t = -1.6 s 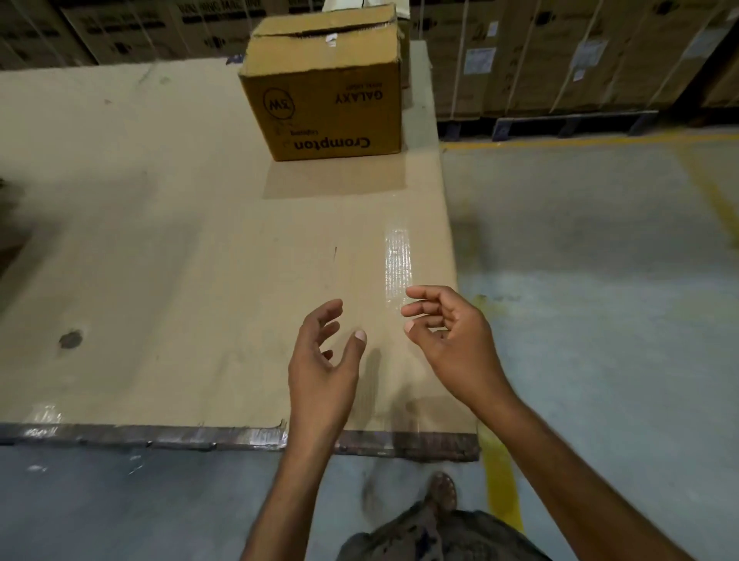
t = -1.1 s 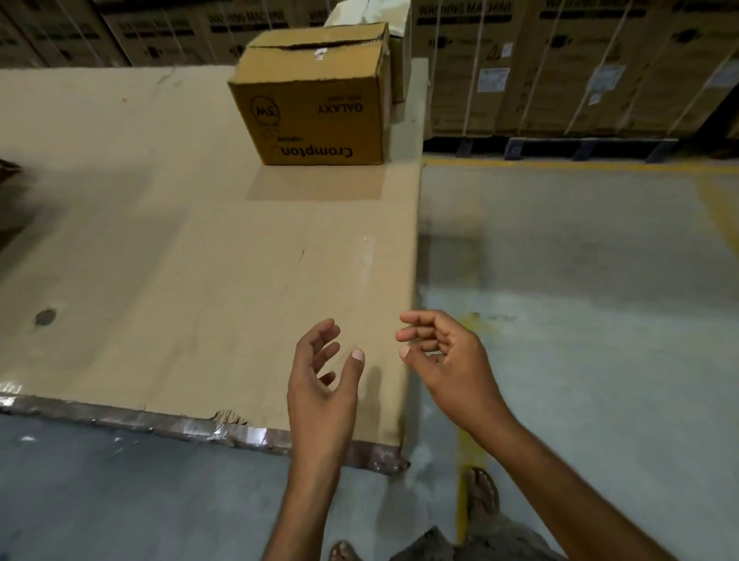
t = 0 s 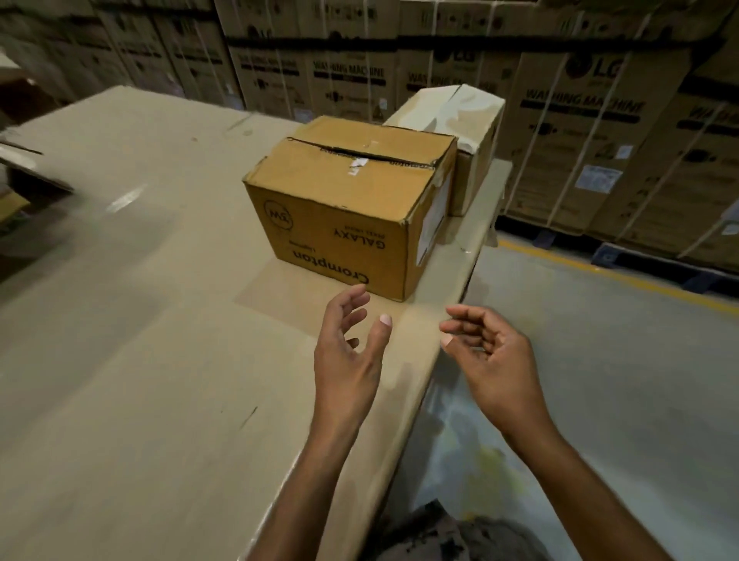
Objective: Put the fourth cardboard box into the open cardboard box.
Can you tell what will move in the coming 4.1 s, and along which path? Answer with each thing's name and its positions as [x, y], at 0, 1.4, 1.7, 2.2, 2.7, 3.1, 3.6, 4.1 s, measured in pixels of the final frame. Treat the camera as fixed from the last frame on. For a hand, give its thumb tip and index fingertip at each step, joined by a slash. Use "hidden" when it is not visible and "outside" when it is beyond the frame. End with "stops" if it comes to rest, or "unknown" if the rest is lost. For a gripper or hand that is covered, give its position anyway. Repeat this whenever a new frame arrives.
yellow-brown Crompton cardboard box: [352, 206] [364, 198] [362, 207] [327, 261] [324, 266] [297, 239] [188, 409] outside
left hand: [388, 307]/[366, 280] [356, 199]/[317, 195] [332, 224]/[300, 230] [289, 283]/[237, 273] [313, 285]/[253, 294] [350, 365]/[223, 345] outside unknown
right hand: [445, 331]/[447, 306] [398, 128]/[397, 104] [403, 140]/[396, 114] [398, 233]/[397, 204] [398, 225]/[394, 214] [448, 267]/[417, 204] [397, 412]/[343, 322] outside

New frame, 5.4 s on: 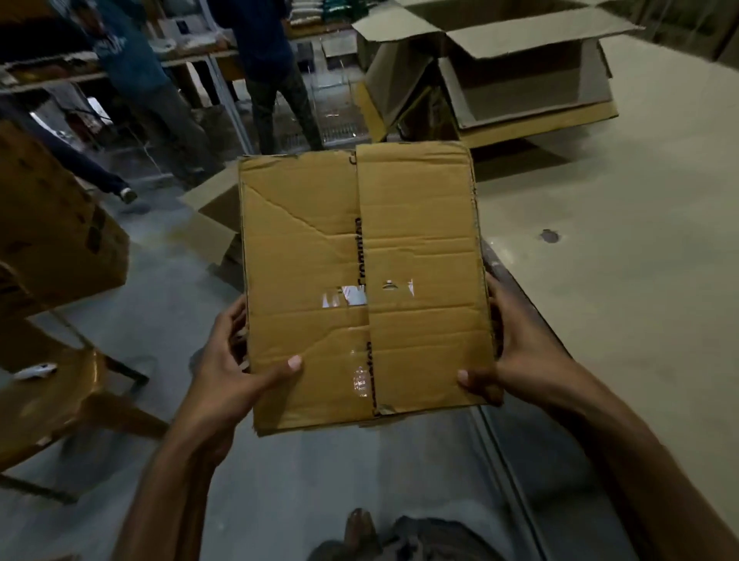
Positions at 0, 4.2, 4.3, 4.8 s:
yellow-brown Crompton cardboard box: [367, 287] outside outside outside
left hand: [303, 355]/[249, 286] outside outside outside
right hand: [443, 367]/[464, 264] outside outside outside

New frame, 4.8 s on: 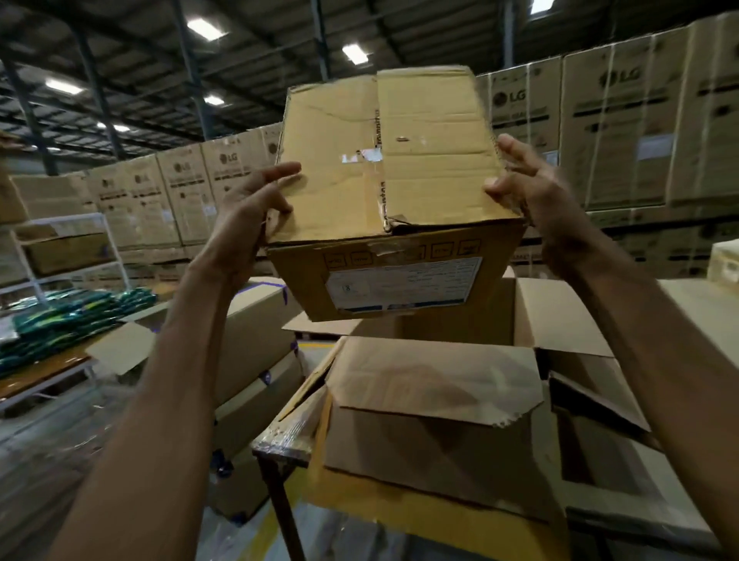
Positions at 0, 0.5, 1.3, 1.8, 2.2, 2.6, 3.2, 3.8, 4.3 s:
yellow-brown Crompton cardboard box: [387, 197] [440, 262] [439, 304] [443, 328] [447, 331] [447, 327] [446, 321] [452, 319] [454, 324]
left hand: [292, 210]/[307, 171] [383, 230]/[391, 226] [407, 265]/[409, 263] [409, 336]/[416, 324] [416, 338]/[421, 326] [429, 340]/[438, 330] [443, 331]/[454, 326] [508, 341]/[525, 320] [458, 350]/[467, 344]
right hand: [489, 186]/[499, 144] [498, 218]/[498, 203] [485, 265]/[487, 262] [480, 337]/[470, 321] [491, 334]/[471, 321] [451, 332]/[449, 319] [447, 307]/[446, 307] [534, 295]/[529, 286] [489, 313]/[484, 311]

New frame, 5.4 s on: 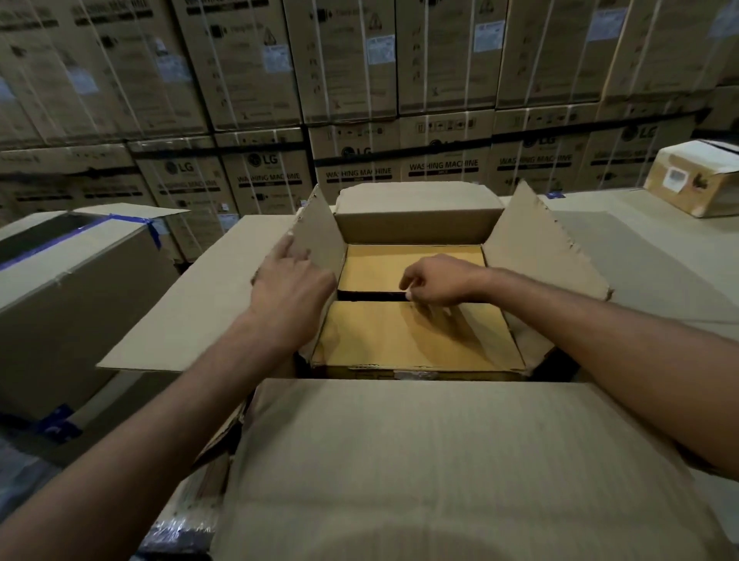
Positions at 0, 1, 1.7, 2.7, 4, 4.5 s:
left hand: [316, 305]/[328, 290] [371, 371]/[388, 358] [389, 366]/[393, 384] [411, 354]/[403, 358] [363, 363]/[371, 332] [349, 362]/[378, 353]
right hand: [410, 293]/[402, 284] [529, 368]/[487, 360] [450, 267]/[435, 255] [450, 237]/[443, 199] [516, 369]/[482, 336] [471, 324]/[449, 279]

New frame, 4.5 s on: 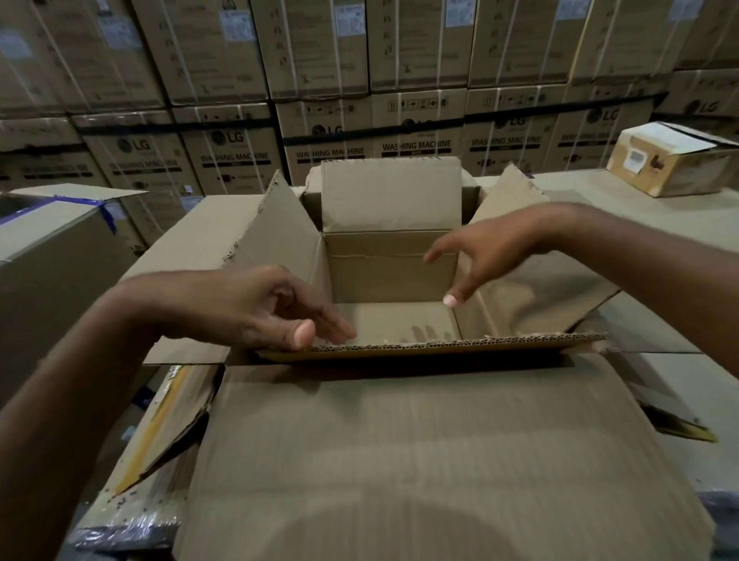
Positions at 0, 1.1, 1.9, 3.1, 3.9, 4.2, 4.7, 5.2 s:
yellow-brown Crompton cardboard box: [395, 283] [392, 282] [393, 266] [389, 276] [382, 271] [397, 270] [451, 281] [463, 269]
left hand: [322, 345]/[352, 335] [362, 331]/[380, 309] [287, 279]/[290, 246] [319, 383]/[348, 362] [354, 350]/[374, 331] [410, 390]/[400, 332] [627, 397]/[521, 321] [550, 352]/[515, 327]
right hand: [447, 302]/[424, 258] [426, 261]/[412, 223] [455, 192]/[454, 171] [472, 330]/[470, 312] [496, 317]/[493, 310] [526, 350]/[523, 338] [727, 470]/[717, 403] [670, 347]/[652, 309]

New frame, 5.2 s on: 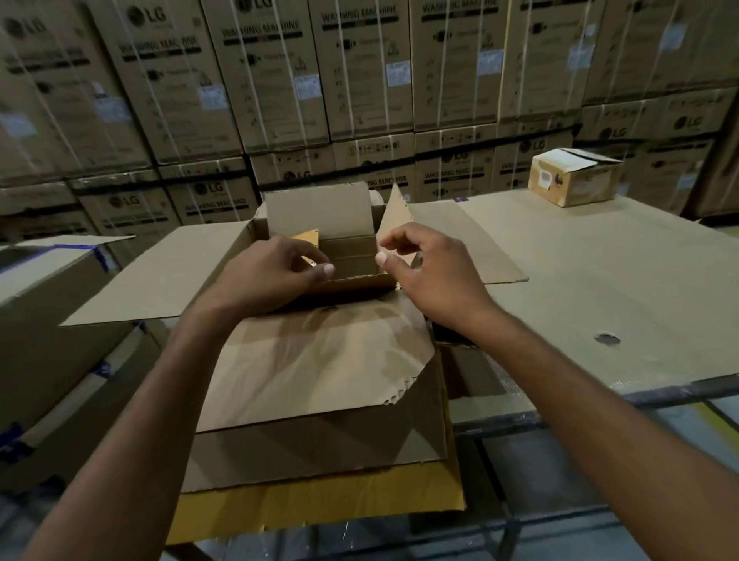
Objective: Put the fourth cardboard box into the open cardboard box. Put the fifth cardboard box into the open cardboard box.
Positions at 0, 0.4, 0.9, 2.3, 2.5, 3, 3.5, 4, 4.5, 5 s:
yellow-brown Crompton cardboard box: [335, 249] [325, 263] [324, 267] [328, 254] [328, 254] [328, 254] hidden hidden hidden hidden
left hand: [334, 267]/[332, 263] [302, 266]/[315, 269] [259, 263]/[255, 258] [260, 236]/[260, 218] [303, 255]/[295, 218] [596, 433]/[590, 385] outside outside outside outside
right hand: [381, 254]/[380, 240] [342, 273]/[335, 272] [328, 292]/[304, 280] [314, 242]/[304, 223] [357, 264]/[354, 237] [628, 448]/[640, 417] outside outside outside outside

